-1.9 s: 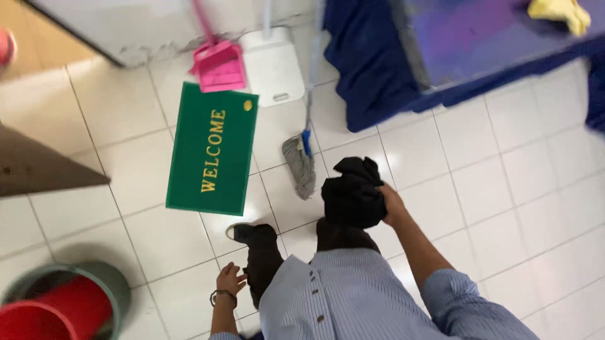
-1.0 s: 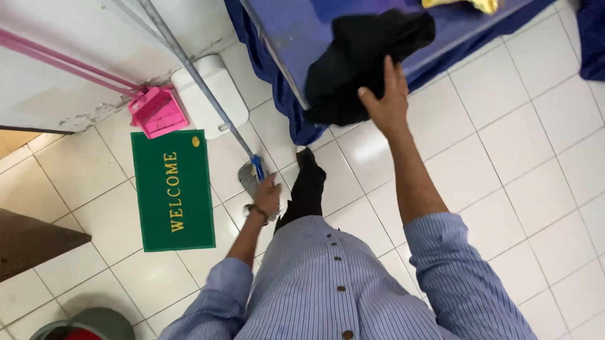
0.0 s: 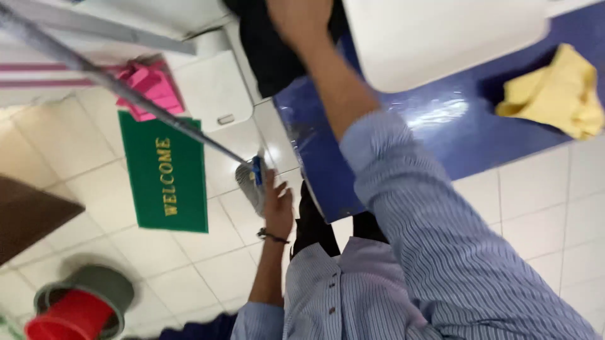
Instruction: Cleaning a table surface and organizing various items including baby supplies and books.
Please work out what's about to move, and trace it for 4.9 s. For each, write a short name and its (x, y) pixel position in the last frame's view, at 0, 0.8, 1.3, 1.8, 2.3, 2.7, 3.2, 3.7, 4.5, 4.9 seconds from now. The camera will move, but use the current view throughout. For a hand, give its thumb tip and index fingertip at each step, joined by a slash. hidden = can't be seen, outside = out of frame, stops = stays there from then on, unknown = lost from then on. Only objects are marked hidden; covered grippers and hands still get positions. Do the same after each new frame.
black cloth: (370, 110) (421, 118) (490, 94) (511, 80) outside (467, 110) outside (582, 80) outside outside
yellow cloth: (555, 93) (555, 93) (555, 93) outside (367, 133) (304, 128) (358, 138) (364, 156) stops
white baby scale: (444, 38) (444, 38) (444, 38) (444, 38) (444, 38) (444, 38) (444, 38) (444, 38) outside outside
left hand: (287, 193)/(270, 171) (370, 166)/(375, 149) (551, 151)/(575, 126) outside (399, 159)/(388, 137) (329, 153)/(305, 130) (377, 167)/(360, 131) (468, 126)/(460, 108) (450, 43)/(451, 37) (466, 42)/(463, 36)

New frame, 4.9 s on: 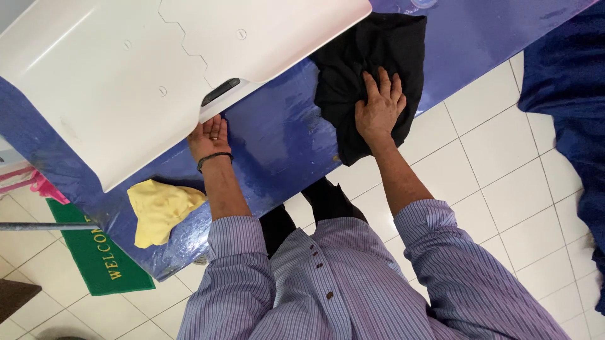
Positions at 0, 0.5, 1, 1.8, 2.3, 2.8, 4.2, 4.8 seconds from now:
black cloth: (371, 80) (383, 76) (397, 61) (417, 78) outside hidden outside outside
white baby scale: (170, 66) (190, 82) (205, 97) (225, 96) stops
clear baby bottle: (423, 3) (423, 3) (423, 3) (423, 3) (423, 3) outside (434, 4) outside
left hand: (195, 121)/(198, 115) (199, 137)/(203, 134) (211, 164)/(217, 160) (257, 173)/(263, 175) outside outside outside outside
right hand: (366, 106)/(366, 76) (373, 94)/(376, 66) (378, 85)/(382, 56) (402, 107)/(412, 81) outside unknown

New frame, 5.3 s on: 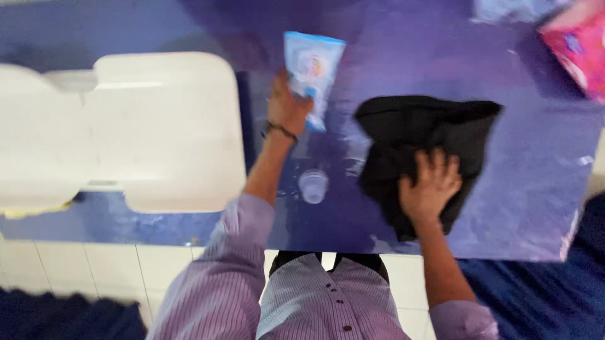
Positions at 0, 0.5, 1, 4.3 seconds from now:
black cloth: (425, 156) (279, 44) (360, 57) (83, 39)
blue baby wipes pack: (312, 76) (172, 153) (169, 146) (165, 159)
left hand: (311, 100)/(286, 71) (164, 164)/(153, 147) (165, 161)/(138, 144) (72, 209)/(61, 225)
right hand: (406, 174)/(422, 150) (261, 54)/(249, 24) (356, 83)/(358, 58) (77, 48)/(59, 24)

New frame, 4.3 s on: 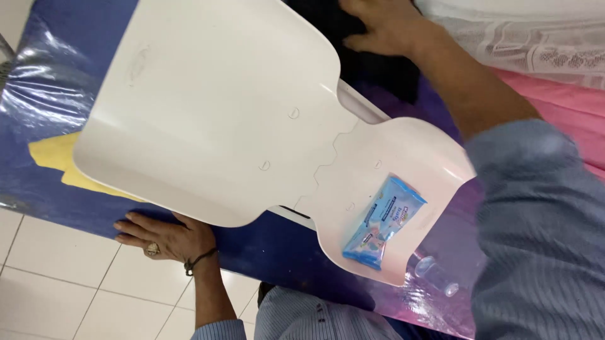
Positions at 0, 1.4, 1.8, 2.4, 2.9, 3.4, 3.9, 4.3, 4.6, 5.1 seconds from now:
black cloth: (364, 47) (382, 87) (366, 67) (436, 76) (483, 130) (511, 167) (487, 209) (498, 296) (464, 285) (471, 306)
white baby scale: (274, 146) (288, 154) (284, 159) (270, 154) (274, 154) (264, 138) (255, 122) (249, 112) stops
left hand: (175, 202)/(128, 213) (279, 210)/(280, 207) (283, 215)/(283, 210) (277, 211)/(278, 209) (278, 216)/(278, 209) unknown
right hand: (350, 49)/(341, 5) (382, 98)/(373, 86) (349, 42)/(338, 28) (447, 77)/(459, 44) (476, 118)/(507, 105) (520, 153)/(546, 149) (479, 209)/(503, 200) (491, 290)/(511, 290) (448, 288)/(468, 280) (470, 288)/(486, 291)

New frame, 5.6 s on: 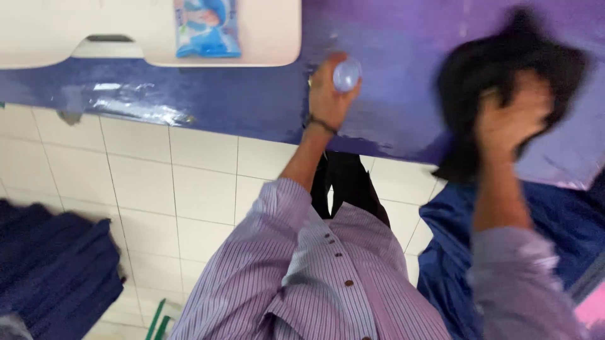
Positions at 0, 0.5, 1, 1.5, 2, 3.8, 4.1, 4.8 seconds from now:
black cloth: (506, 90) (507, 98) (508, 107) (470, 77) (557, 102) outside outside outside
clear baby bottle: (346, 75) (269, 207) (277, 209) (440, 34) outside outside stops
left hand: (359, 84)/(343, 59) (285, 207)/(268, 189) (289, 208)/(274, 188) (451, 42)/(445, 5) outside outside unknown

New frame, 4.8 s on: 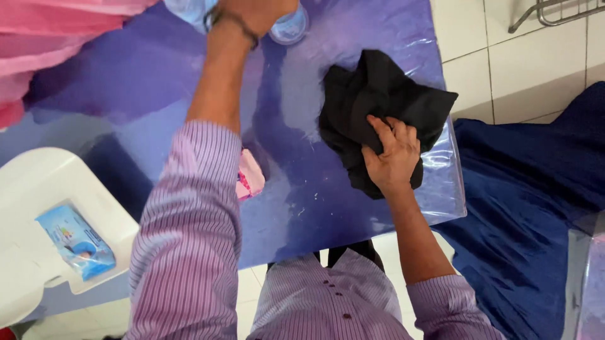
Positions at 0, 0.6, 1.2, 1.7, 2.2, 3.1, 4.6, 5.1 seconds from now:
black cloth: (383, 118) (277, 47) (434, 74) (299, 42) (249, 96) (399, 133) (322, 204) (321, 199)
pair of clear baby bottles: (286, 24) (185, 110) (148, 196) (134, 222) (146, 248) (265, 131) (273, 48) hidden
left hand: (277, 0)/(257, 2) (187, 126)/(160, 111) (144, 200)/(124, 201) (134, 229)/(116, 229) (148, 255)/(130, 253) (264, 139)/(246, 124) (255, 33)/(249, 39) unknown
right hand: (365, 146)/(370, 120) (270, 51)/(256, 25) (428, 80)/(437, 50) (273, 55)/(275, 22) (247, 126)/(228, 97) (355, 173)/(362, 142) (311, 237)/(302, 215) (318, 229)/(309, 204)

